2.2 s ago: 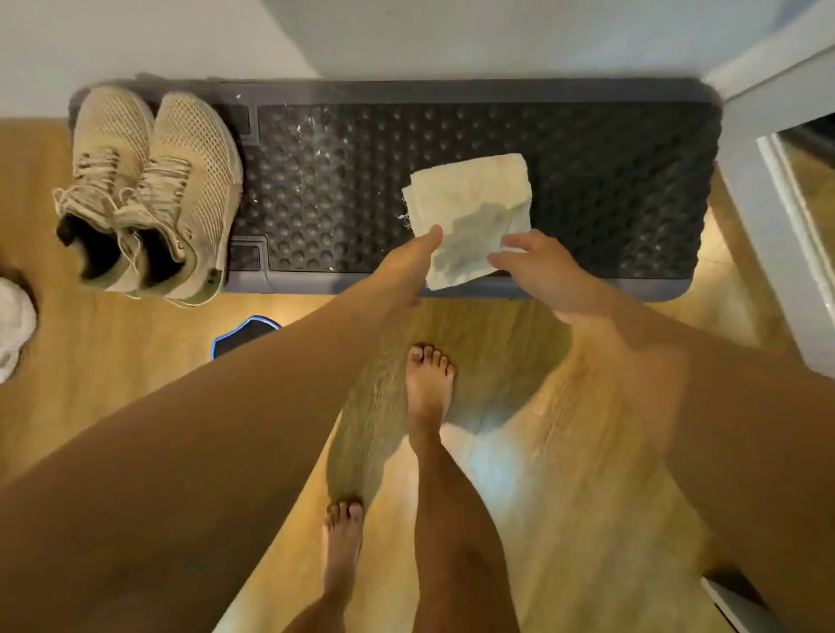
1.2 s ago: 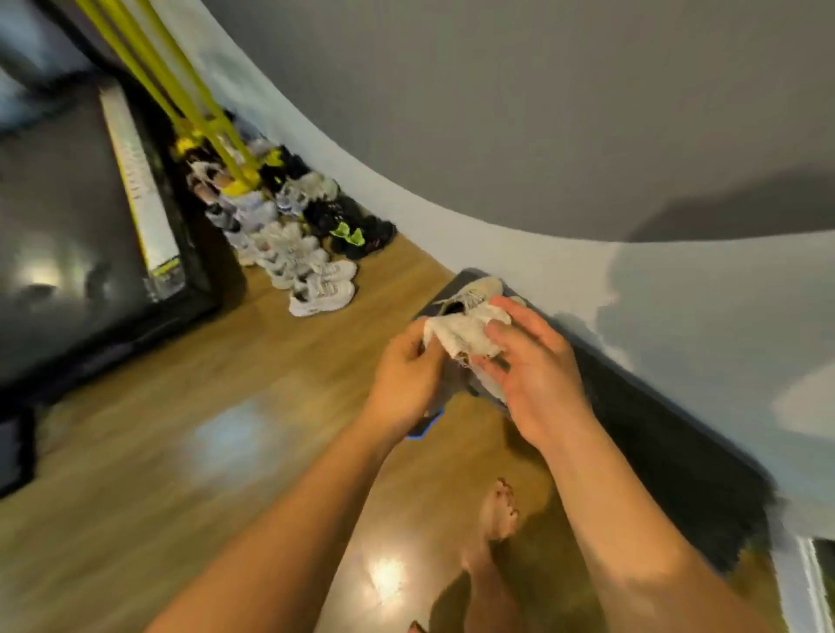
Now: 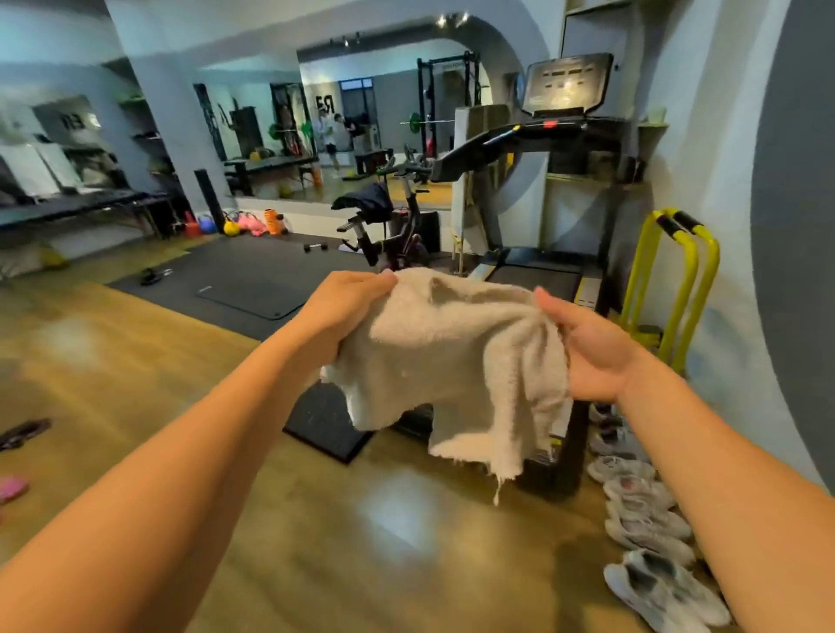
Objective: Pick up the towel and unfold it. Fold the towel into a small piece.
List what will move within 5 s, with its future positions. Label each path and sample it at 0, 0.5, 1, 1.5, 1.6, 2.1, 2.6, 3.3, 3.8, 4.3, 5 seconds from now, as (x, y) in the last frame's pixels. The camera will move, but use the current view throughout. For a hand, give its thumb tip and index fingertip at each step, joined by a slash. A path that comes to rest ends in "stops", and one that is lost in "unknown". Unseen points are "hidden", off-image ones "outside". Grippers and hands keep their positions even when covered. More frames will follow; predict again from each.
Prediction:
small off-white towel: (450, 363) (397, 329) (410, 270) (430, 210) (435, 206) (438, 189) (444, 143) (456, 145) (448, 150) (444, 155) (443, 157)
left hand: (396, 271)/(400, 298) (338, 260)/(343, 265) (367, 243)/(366, 244) (397, 195)/(396, 202) (405, 190)/(406, 194) (434, 183)/(435, 182) (432, 130)/(437, 130) (441, 140)/(442, 140) (435, 146)/(434, 146) (442, 157)/(438, 160) (434, 160)/(433, 157)
right hand: (518, 302)/(485, 323) (454, 281)/(436, 293) (457, 247)/(453, 237) (467, 192)/(467, 198) (468, 186)/(468, 190) (448, 171)/(443, 179) (448, 131)/(447, 141) (462, 142)/(461, 140) (456, 148)/(455, 145) (448, 153)/(447, 150) (448, 159)/(443, 156)

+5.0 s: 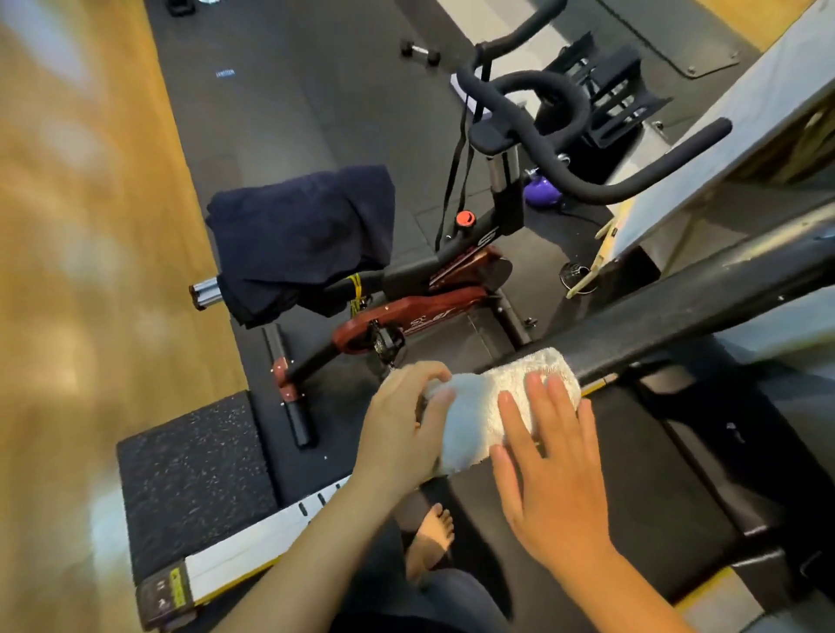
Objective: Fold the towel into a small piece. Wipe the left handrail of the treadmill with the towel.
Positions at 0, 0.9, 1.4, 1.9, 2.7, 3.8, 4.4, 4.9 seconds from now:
small off-white towel: (496, 409) (516, 372) (508, 386) (551, 336) (548, 357) (543, 365) (571, 348) (537, 336)
left hand: (448, 389)/(453, 379) (495, 378)/(529, 350) (514, 335)/(537, 308) (564, 329)/(591, 306) (562, 374)/(596, 320) (557, 337)/(539, 339) (601, 342)/(574, 314) (557, 395)/(580, 310)
right hand: (503, 443)/(508, 390) (488, 414)/(528, 382) (437, 426)/(477, 380) (528, 448)/(565, 413) (540, 357)/(576, 326) (534, 401)/(592, 382) (579, 377)/(623, 356) (546, 352)/(572, 324)

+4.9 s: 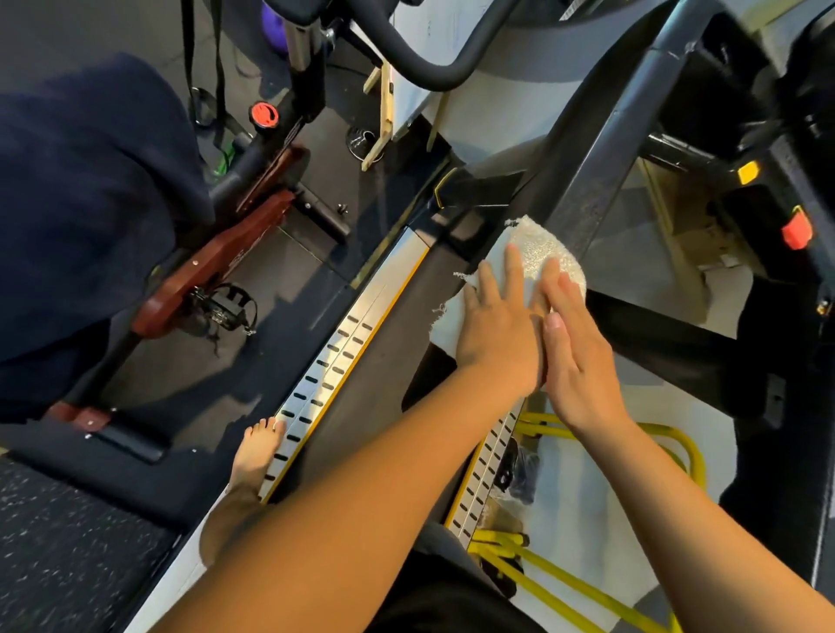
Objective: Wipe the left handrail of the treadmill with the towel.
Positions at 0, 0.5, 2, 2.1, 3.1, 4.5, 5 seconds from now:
small off-white towel: (509, 290) (539, 270) (469, 308) (472, 313) (485, 338) (520, 325) (519, 327)
left hand: (535, 333)/(536, 251) (530, 323)/(534, 279) (462, 288)/(469, 291) (461, 305)/(465, 296) (491, 329)/(483, 291) (506, 347)/(527, 308) (505, 398)/(540, 349)
right hand: (552, 316)/(548, 274) (530, 302)/(541, 275) (452, 334)/(443, 333) (447, 346)/(443, 344) (467, 381)/(452, 352) (510, 383)/(529, 337) (554, 368)/(535, 343)

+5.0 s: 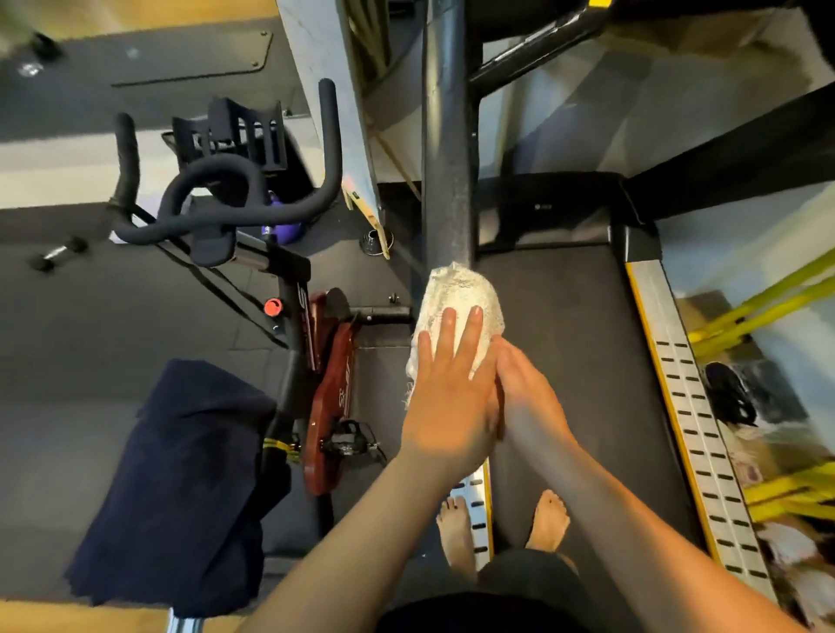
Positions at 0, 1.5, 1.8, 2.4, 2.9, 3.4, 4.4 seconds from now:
small off-white towel: (455, 333) (478, 341) (496, 331) (481, 329) (468, 327) (461, 376) (464, 402)
left hand: (496, 393)/(494, 332) (483, 420)/(491, 366) (501, 394)/(500, 344) (467, 374)/(474, 320) (458, 356)/(450, 328) (420, 388)/(429, 355) (434, 425)/(423, 378)
right hand: (499, 345)/(482, 332) (485, 380)/(487, 339) (492, 363)/(496, 324) unknown

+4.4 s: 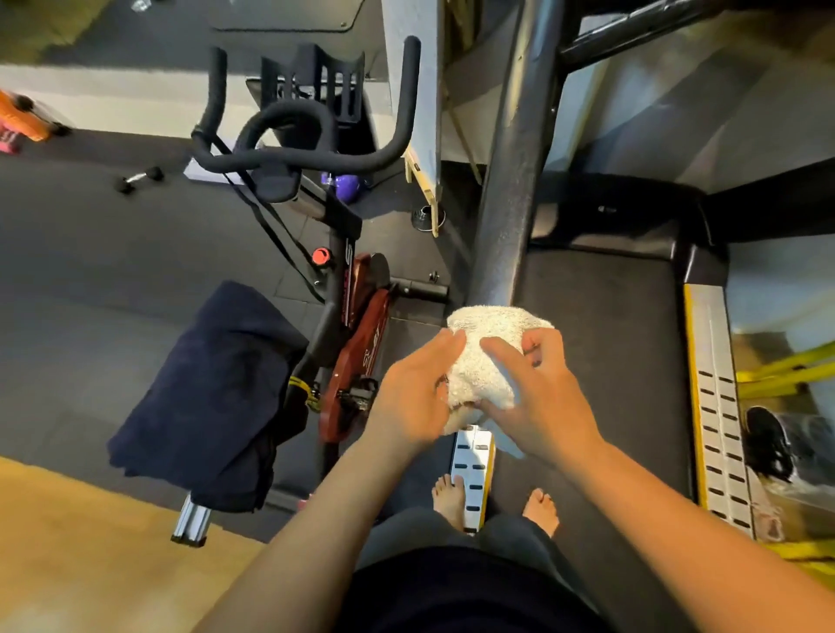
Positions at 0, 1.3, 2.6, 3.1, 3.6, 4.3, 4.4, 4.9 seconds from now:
small off-white towel: (491, 363) (481, 387) (484, 361) (488, 342) (493, 316) (498, 321) (495, 308) (489, 330)
left hand: (457, 378)/(455, 333) (457, 416)/(439, 365) (439, 371)/(467, 372) (458, 321)/(460, 301) (485, 285)/(464, 251) (496, 286)/(484, 242) (486, 274)/(459, 241) (489, 299)/(471, 241)
right hand: (478, 400)/(485, 345) (463, 430)/(495, 418) (479, 404)/(506, 374) (493, 339)/(502, 312) (498, 302)/(504, 284) (502, 304)/(504, 284) (501, 284)/(504, 264) (494, 306)/(495, 291)

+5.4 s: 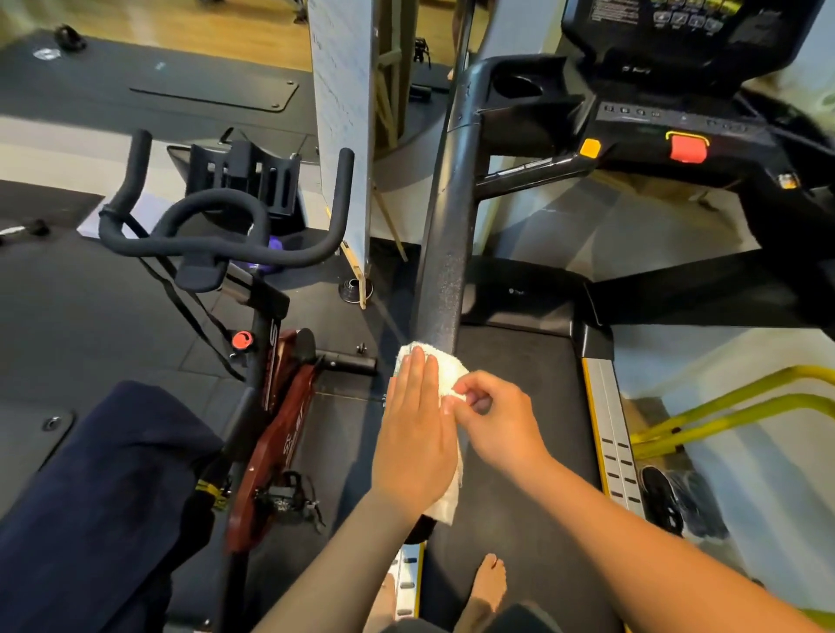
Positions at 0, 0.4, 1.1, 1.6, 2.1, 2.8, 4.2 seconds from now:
small off-white towel: (431, 424) (424, 400) (442, 361) (465, 315) (456, 312) (445, 339) (465, 314)
left hand: (443, 403)/(426, 352) (453, 410)/(435, 354) (463, 371)/(455, 324) (478, 325)/(469, 275) (472, 318)/(453, 271) (487, 360)/(498, 315) (464, 368)/(466, 328)
right hand: (446, 402)/(451, 400) (457, 396)/(462, 394) (470, 402)/(457, 362) (468, 365)/(472, 312) (457, 356)/(475, 305) (458, 392)/(446, 361) (458, 335)/(471, 305)

